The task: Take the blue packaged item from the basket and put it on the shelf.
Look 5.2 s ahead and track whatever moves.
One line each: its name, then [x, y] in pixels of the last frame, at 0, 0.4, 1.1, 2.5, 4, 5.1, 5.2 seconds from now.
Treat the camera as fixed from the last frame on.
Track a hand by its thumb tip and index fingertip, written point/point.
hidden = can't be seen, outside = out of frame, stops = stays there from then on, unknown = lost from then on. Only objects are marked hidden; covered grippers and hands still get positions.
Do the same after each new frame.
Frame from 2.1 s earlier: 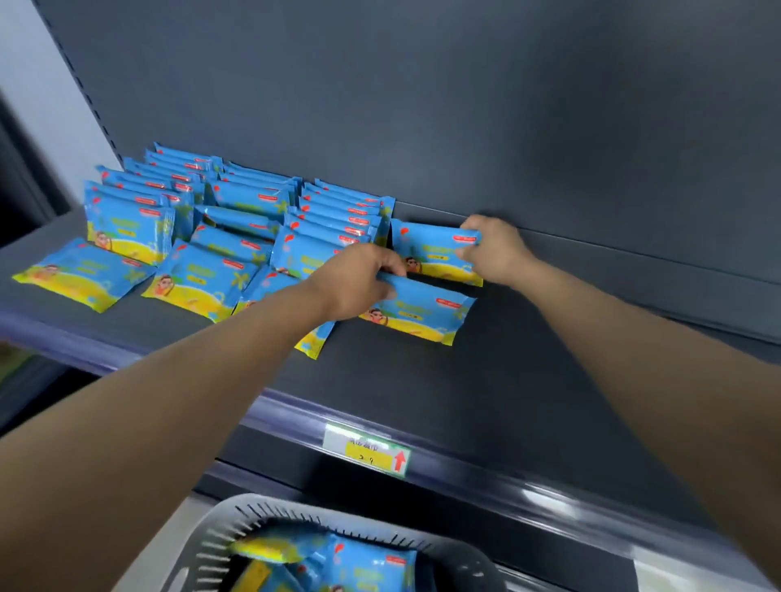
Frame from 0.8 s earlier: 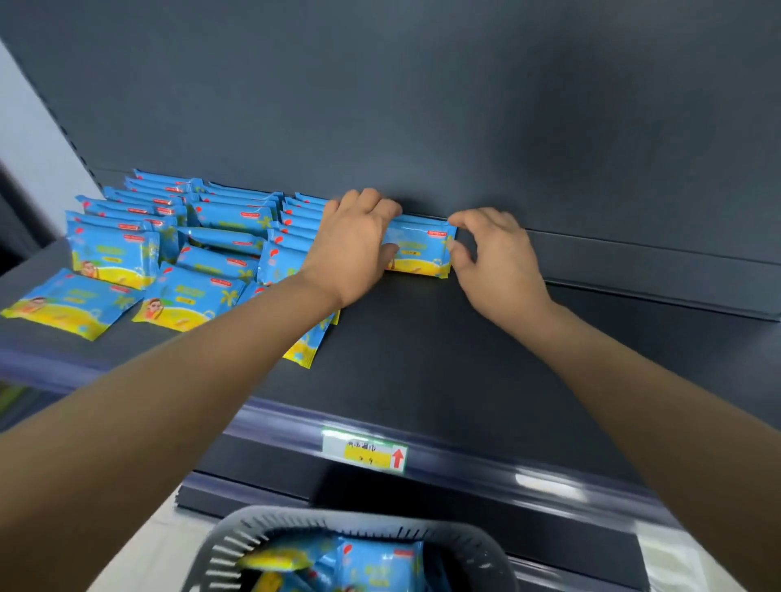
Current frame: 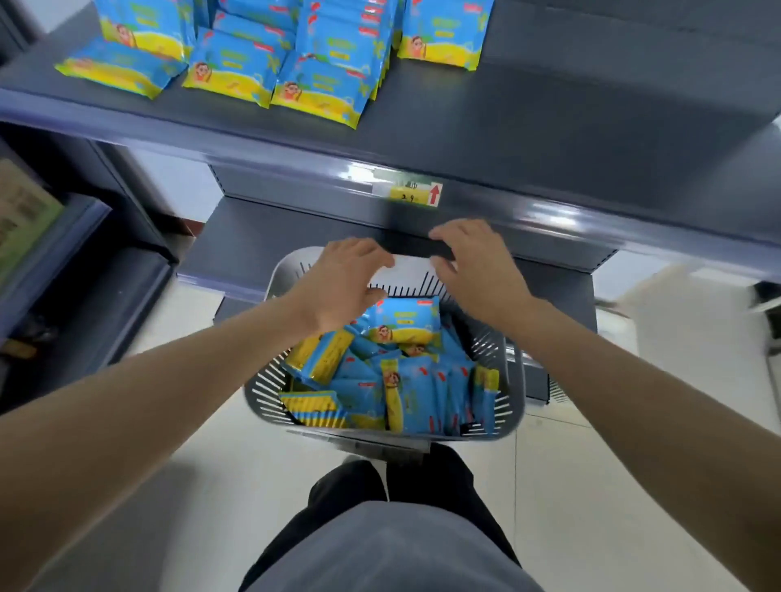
blue and yellow wipes pack: [410, 393] [404, 394] [410, 321] [458, 37] [452, 11] [443, 23] [443, 23]
blue and yellow wipes pack: [320, 354] [321, 347] [334, 351] [362, 11] [445, 75] [433, 52] [433, 52]
left hand: [384, 290]/[391, 259] [334, 404]/[343, 379] [326, 340]/[326, 333] [365, 44]/[353, 21] [431, 64]/[397, 60] [416, 50]/[411, 13] [405, 81]/[399, 36]
right hand: [435, 254]/[430, 230] [418, 389]/[412, 351] [421, 295]/[419, 288] [466, 30]/[447, 17] [498, 8]/[485, 0] [470, 40]/outside [459, 71]/[463, 29]

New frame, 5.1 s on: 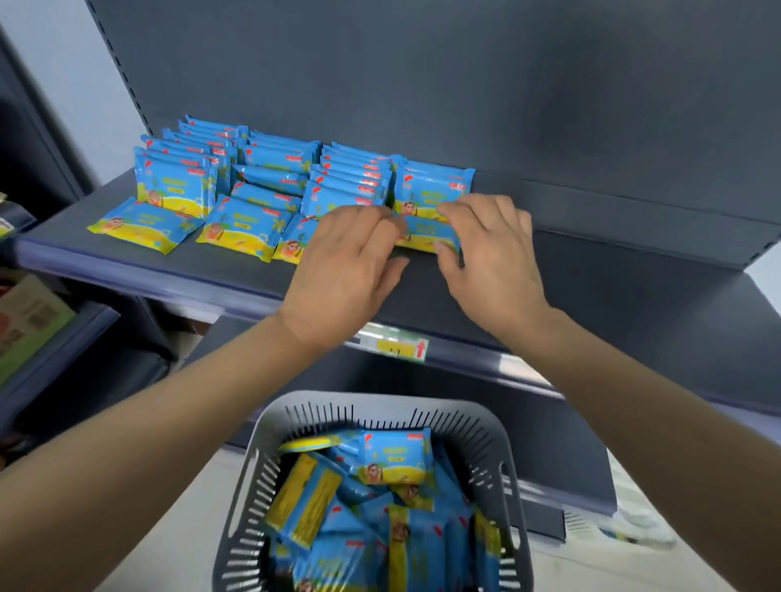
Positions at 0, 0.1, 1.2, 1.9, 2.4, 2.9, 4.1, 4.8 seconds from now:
blue and yellow wipes pack: [417, 549] [417, 549] [408, 559] [449, 339] [447, 249] [429, 233] [428, 225] [428, 225]
blue and yellow wipes pack: [339, 564] [339, 564] [335, 572] [357, 473] [387, 294] [406, 254] stops
left hand: [394, 256]/[390, 229] [383, 285]/[378, 250] [330, 559]/[335, 537] [366, 438]/[372, 429] [377, 285]/[385, 277] [395, 239]/[408, 228] [401, 112]/[411, 42] [369, 432]/[385, 387]
right hand: [444, 245]/[444, 210] [433, 274]/[436, 240] [427, 576]/[429, 540] [446, 310]/[449, 281] [449, 245]/[449, 221] [449, 207]/[436, 198] [456, 103]/[470, 56] [407, 406]/[411, 373]

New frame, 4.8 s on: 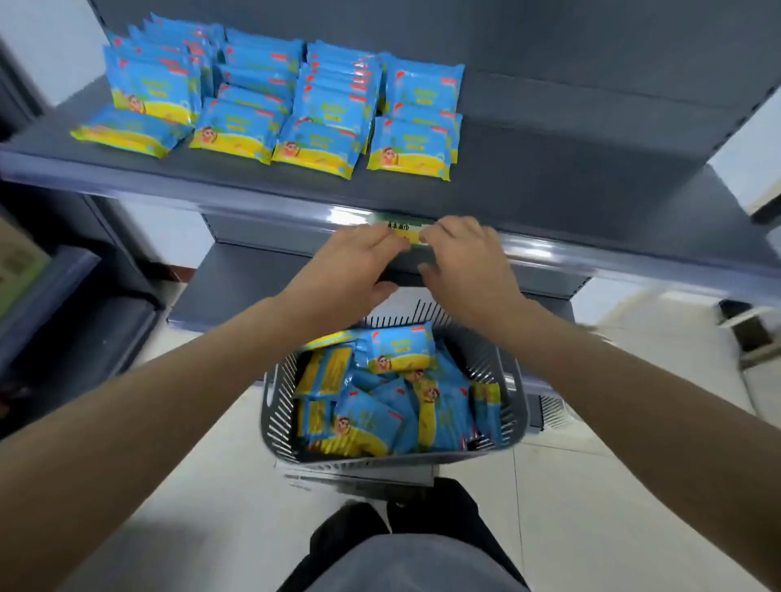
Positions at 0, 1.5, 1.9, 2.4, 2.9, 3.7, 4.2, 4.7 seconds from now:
blue and yellow wipes pack: hidden [456, 292] [465, 164] [431, 141] [414, 142] [409, 131] stops
blue and yellow wipes pack: [400, 348] [396, 342] [399, 245] [388, 186] [372, 153] [406, 170] [397, 175] [397, 175]
left hand: [392, 286]/[404, 247] [372, 329]/[375, 318] [381, 238]/[380, 225] [378, 175]/[376, 163] [364, 146]/[360, 126] [389, 161]/[382, 122] [379, 267]/[380, 239] [383, 392]/[390, 363]
right hand: [424, 262]/[424, 237] [449, 264]/[466, 249] [466, 153]/[452, 132] [415, 130]/[399, 91] [392, 130]/[367, 102] [453, 106]/[434, 91] [415, 247]/[406, 232] [449, 390]/[439, 373]

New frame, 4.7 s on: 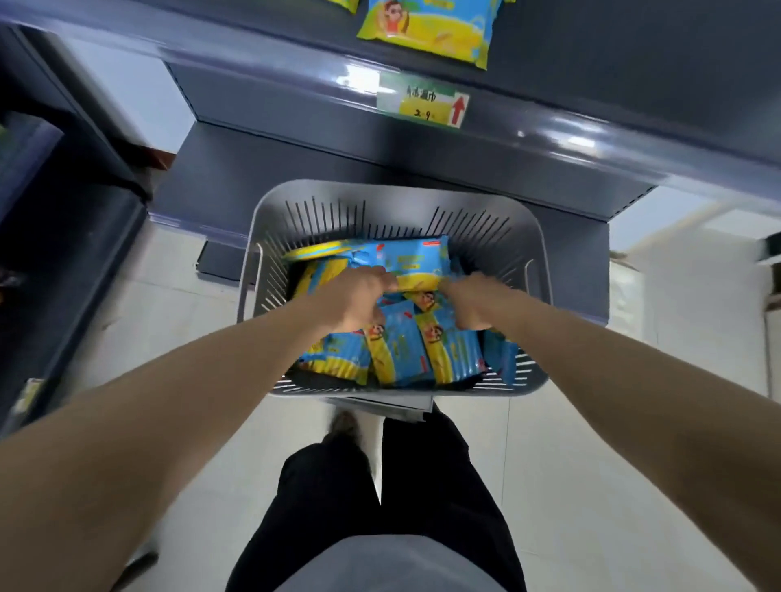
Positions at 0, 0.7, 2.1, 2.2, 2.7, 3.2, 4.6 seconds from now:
blue and yellow wipes pack: [449, 344] [442, 345] outside outside outside outside hidden
blue and yellow wipes pack: [397, 344] [385, 342] outside outside outside outside outside
left hand: [384, 315]/[396, 283] [397, 328]/[398, 307] outside outside outside outside [395, 293]/[395, 256]
right hand: [461, 318]/[452, 298] [455, 331]/[451, 314] outside outside outside outside [492, 291]/[479, 289]

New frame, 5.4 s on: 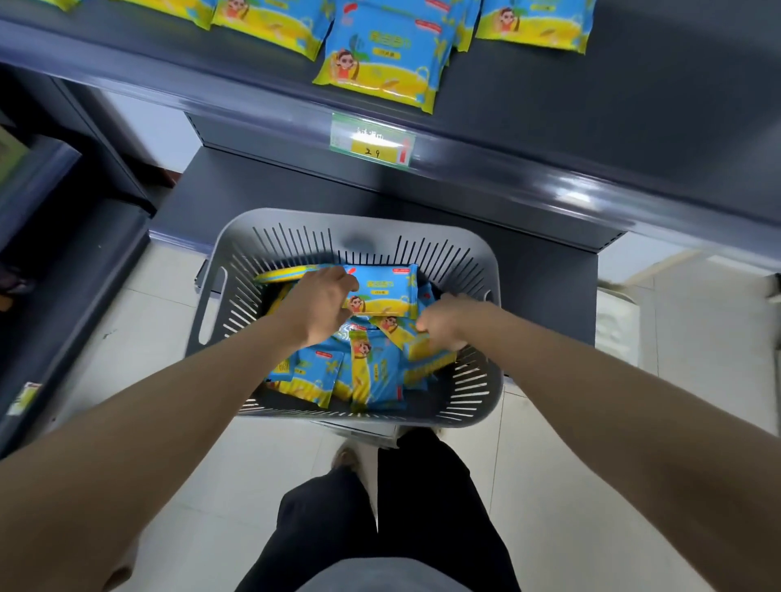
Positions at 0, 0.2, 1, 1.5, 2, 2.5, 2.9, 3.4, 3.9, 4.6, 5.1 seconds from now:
blue and yellow wipes pack: [430, 360] [411, 289] [422, 286] [408, 280] [381, 154] outside outside [550, 9] [555, 21] outside outside
blue and yellow wipes pack: [381, 292] [374, 290] [383, 294] [373, 288] [333, 226] [428, 53] [466, 15] [489, 30] [528, 43] [523, 47] [523, 49]
left hand: [351, 306]/[355, 282] [349, 294]/[350, 269] [365, 299]/[365, 265] [360, 285]/[354, 276] [320, 217]/[315, 214] [403, 50]/[394, 43] [449, 11]/outside [474, 26]/[465, 18] [516, 37]/[512, 23] [518, 18]/outside outside
right hand: [442, 329]/[434, 335] [429, 288]/[424, 281] [438, 287]/[438, 285] [429, 291]/[427, 278] [407, 184]/[426, 157] outside [589, 18]/outside [555, 24]/outside [572, 47]/[588, 10] outside outside

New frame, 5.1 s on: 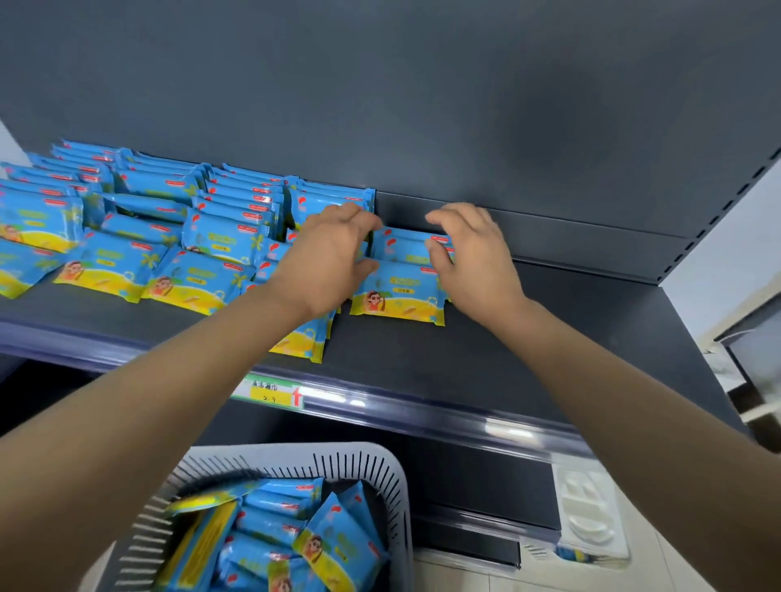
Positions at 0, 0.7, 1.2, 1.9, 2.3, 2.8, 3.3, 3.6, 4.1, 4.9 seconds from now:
blue and yellow wipes pack: [338, 546] [338, 546] [334, 552] [341, 483] [355, 498] [343, 433] [406, 307] [406, 286] [410, 277] hidden
blue and yellow wipes pack: outside outside outside outside outside [305, 549] [340, 361] [368, 331] [398, 318] [354, 377]
left hand: [375, 257]/[376, 219] [142, 461]/[122, 379] outside/[215, 546] [279, 583]/[295, 544] outside/[336, 546] [285, 559]/[300, 502] [322, 369]/[321, 340] [355, 333]/[348, 308] [381, 313]/[363, 267] [260, 303]/[236, 240]
right hand: [434, 239]/[431, 217] [227, 427]/[248, 364] [308, 556]/[319, 512] [349, 522]/[359, 492] [360, 516]/[370, 489] [347, 449]/[352, 421] [426, 320]/[428, 294] [421, 290]/[422, 275] [436, 259]/[431, 242] [334, 258]/[335, 195]

